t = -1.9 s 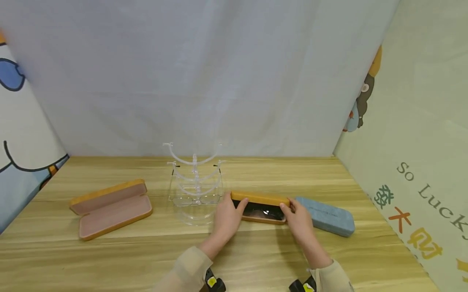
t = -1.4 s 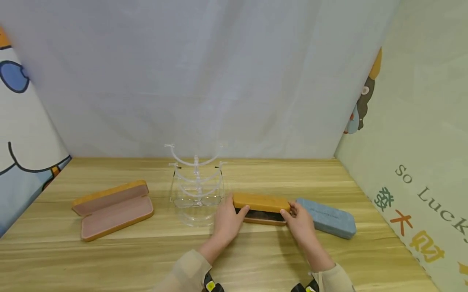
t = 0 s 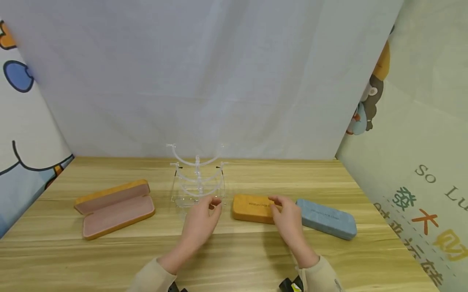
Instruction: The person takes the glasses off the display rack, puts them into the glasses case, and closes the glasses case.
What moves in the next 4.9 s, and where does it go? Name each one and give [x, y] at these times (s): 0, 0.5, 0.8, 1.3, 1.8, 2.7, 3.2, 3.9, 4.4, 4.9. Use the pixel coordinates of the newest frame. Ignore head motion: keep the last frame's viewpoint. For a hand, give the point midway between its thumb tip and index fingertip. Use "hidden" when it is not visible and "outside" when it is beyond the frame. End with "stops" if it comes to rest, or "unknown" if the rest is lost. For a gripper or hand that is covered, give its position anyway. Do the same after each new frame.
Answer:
thin metal-framed glasses: [198, 198] [198, 198] [198, 198] [200, 198] [201, 196] [204, 192] [207, 188] [211, 186] stops
left hand: [219, 200] [185, 191] [176, 186] [177, 190] [176, 190] [177, 184] [178, 182] [181, 182] [177, 181] [175, 181]
right hand: [265, 198] [246, 193] [233, 190] [220, 192] [222, 191] [228, 184] [232, 181] [241, 177] [245, 179] [248, 180]

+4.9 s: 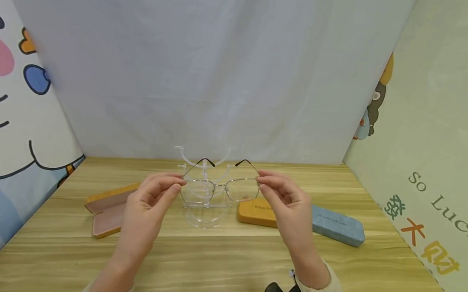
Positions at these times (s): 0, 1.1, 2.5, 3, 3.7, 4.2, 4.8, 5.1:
thin metal-framed glasses: [220, 188] [220, 190] [180, 217] [150, 226] [130, 224] [126, 223] [119, 221] [115, 218]
left hand: [183, 181] [186, 183] [150, 208] [123, 215] [108, 214] [104, 213] [93, 215] [88, 214]
right hand: [255, 182] [254, 178] [213, 202] [187, 213] [166, 210] [161, 207] [153, 206] [148, 200]

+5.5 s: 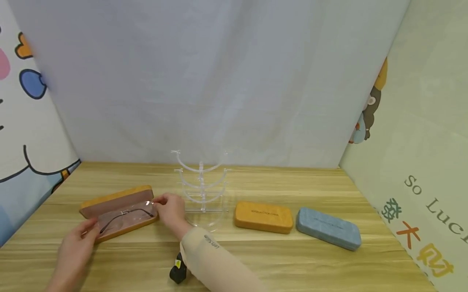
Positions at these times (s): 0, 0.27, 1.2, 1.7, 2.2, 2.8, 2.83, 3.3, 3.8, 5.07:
right hand: [156, 200] [155, 200] [150, 203] [145, 190] [147, 194] [146, 195] [146, 195] [148, 193] [150, 195] [150, 201]

